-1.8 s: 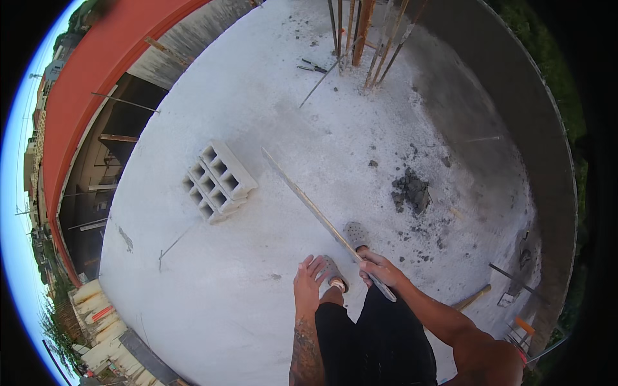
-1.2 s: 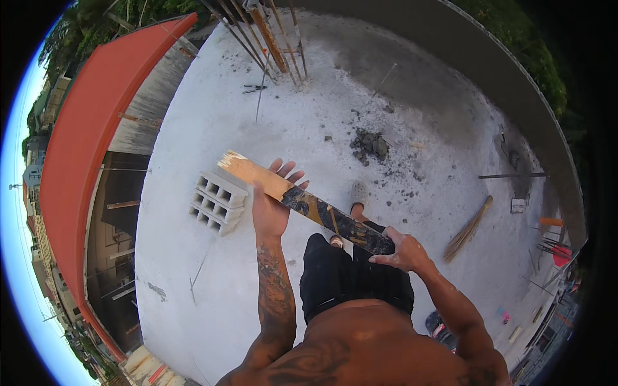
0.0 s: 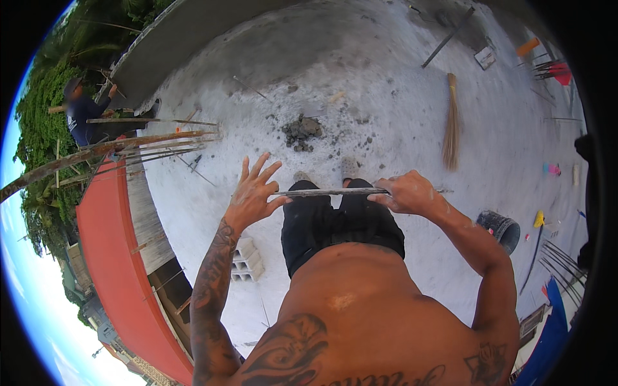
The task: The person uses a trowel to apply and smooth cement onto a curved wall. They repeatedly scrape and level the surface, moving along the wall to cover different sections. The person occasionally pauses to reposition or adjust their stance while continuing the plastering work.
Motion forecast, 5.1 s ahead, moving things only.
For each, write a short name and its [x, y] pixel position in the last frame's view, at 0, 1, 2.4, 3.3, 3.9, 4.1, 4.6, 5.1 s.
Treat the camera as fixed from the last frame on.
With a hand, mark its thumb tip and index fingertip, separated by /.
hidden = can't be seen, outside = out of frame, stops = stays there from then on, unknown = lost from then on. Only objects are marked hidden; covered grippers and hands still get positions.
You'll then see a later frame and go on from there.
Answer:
long flat dark plastering board (screed trowel): [333, 192] [342, 136] [340, 151] [358, 146] [373, 114] [328, 111] [320, 102] [327, 117]
left hand: [290, 196]/[274, 185] [271, 117]/[263, 117] [273, 148]/[254, 128] [276, 150]/[265, 140] [241, 129]/[237, 125] [247, 83]/[262, 79] [249, 61]/[267, 61] [254, 78]/[266, 82]
right hand: [372, 201]/[384, 190] [344, 145]/[365, 152] [384, 185]/[408, 168] [387, 171]/[413, 153] [380, 146]/[392, 150] [348, 141]/[361, 137] [338, 134]/[353, 133] [342, 135]/[354, 129]

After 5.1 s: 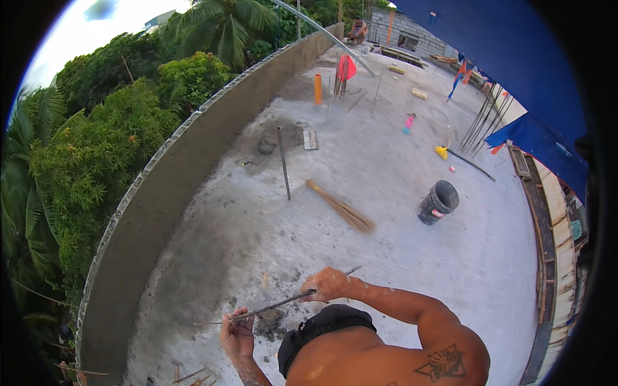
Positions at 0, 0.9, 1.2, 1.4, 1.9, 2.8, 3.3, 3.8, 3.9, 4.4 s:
long flat dark plastering board (screed trowel): [285, 302] [360, 287] [303, 225] [265, 190] [264, 166] [275, 96] [276, 77] [304, 112] [301, 114] [305, 75]
left hand: [220, 317]/[230, 314] [248, 329]/[249, 331] [223, 283]/[226, 284] [203, 281]/[205, 283] [200, 246]/[202, 250] [194, 167]/[194, 172] [215, 134]/[213, 137] [232, 77]/[227, 78] [230, 73]/[225, 75] [253, 67]/[251, 69]
right hand: [303, 302]/[304, 292] [361, 301]/[369, 307] [304, 239]/[314, 243] [268, 203]/[278, 206] [264, 174]/[274, 178] [276, 92]/[275, 96] [275, 76]/[275, 79] [304, 110]/[304, 114] [300, 112]/[301, 116] [302, 76]/[304, 77]

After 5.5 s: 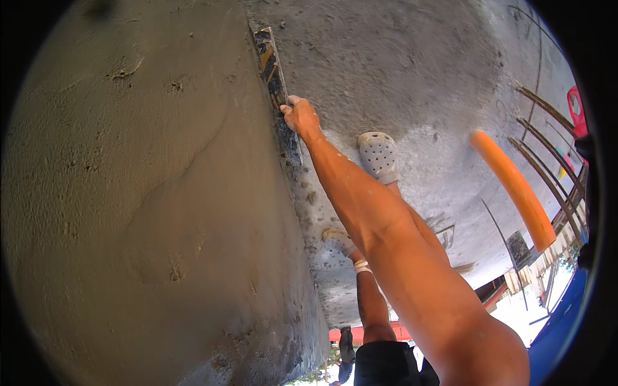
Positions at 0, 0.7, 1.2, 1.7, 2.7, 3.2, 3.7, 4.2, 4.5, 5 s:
long flat dark plastering board (screed trowel): [277, 95] [271, 93] [266, 103] [260, 115] [252, 238] [323, 180] outside [209, 35] [225, 106] [346, 151]
right hand: [281, 106]/[287, 101] [273, 106]/[278, 100] [269, 119]/[278, 108] [266, 141]/[277, 125] [276, 276]/[279, 255] [320, 226]/[322, 196] [228, 3]/outside [250, 96]/[237, 79] [259, 161]/[249, 145] [342, 186]/[343, 172]

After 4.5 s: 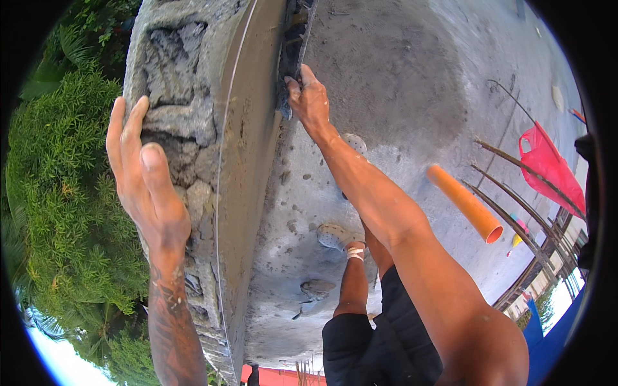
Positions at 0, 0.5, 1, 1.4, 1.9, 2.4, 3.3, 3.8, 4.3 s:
long flat dark plastering board (screed trowel): [295, 43] [341, 107] [332, 34] [308, 22] [307, 13] [296, 41] [281, 118] [291, 59] [274, 143]
left hand: [147, 145]/[142, 97] [150, 191]/[116, 145] [365, 236]/[365, 233] [346, 217]/[338, 211] [340, 218]/[326, 204] [334, 213]/[322, 201] [338, 210]/[326, 206] [329, 229]/[319, 223] [330, 222]/[324, 215]
right hand: [292, 83]/[291, 72] [330, 134]/[333, 125] [333, 60]/[334, 55] [310, 41]/[312, 37] [307, 38]/[306, 33] [296, 73]/[297, 66] [288, 144]/[286, 136] [292, 95]/[289, 87] [277, 173]/[273, 166]

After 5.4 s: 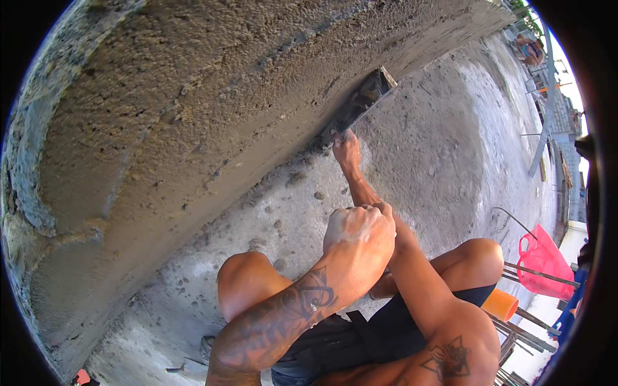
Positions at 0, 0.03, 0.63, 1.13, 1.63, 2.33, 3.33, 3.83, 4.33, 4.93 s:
long flat dark plastering board (screed trowel): [361, 104] [357, 106] [300, 146] [378, 89] [358, 102] [297, 141] [322, 128] [285, 170] [239, 206] outside
left hand: [391, 235]/[376, 223] [391, 233]/[376, 220] [386, 232]/[379, 214] [381, 252]/[376, 217] [394, 231]/[373, 225] [422, 231]/[402, 221] [384, 242]/[382, 223] [392, 235]/[389, 215] [201, 284]/[168, 275] outside
right hand: [334, 134]/[337, 129] [332, 134]/[334, 129] [280, 174]/[283, 169] [353, 109]/[360, 116] [335, 128]/[338, 126] [300, 165]/[299, 150] [290, 158]/[297, 157] [252, 211]/[266, 216] [255, 255]/[256, 246] [213, 348]/[202, 347]

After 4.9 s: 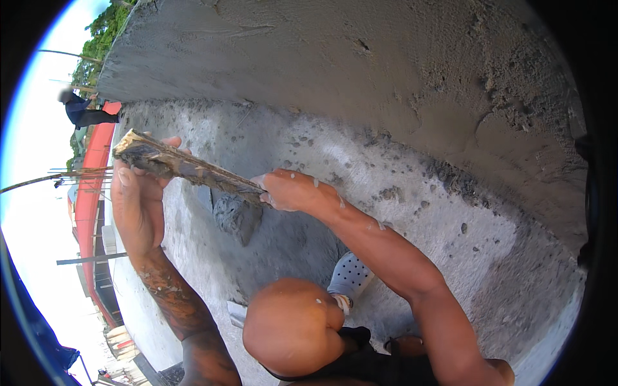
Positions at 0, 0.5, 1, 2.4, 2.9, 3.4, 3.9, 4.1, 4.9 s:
long flat dark plastering board (screed trowel): [193, 170] [183, 186] [200, 179] [580, 250] hidden hidden hidden hidden hidden
left hand: [127, 166]/[150, 139] [95, 189]/[101, 178] [152, 173]/[151, 174] [496, 191]/[503, 179] [435, 212]/[440, 201] [426, 208]/[431, 199] [429, 211]/[432, 200] [437, 216]/[439, 206] [432, 217]/[435, 208]
right hand: [265, 200]/[256, 187] [371, 216]/[372, 193] [421, 211]/[423, 197] [563, 243]/[563, 238] unknown

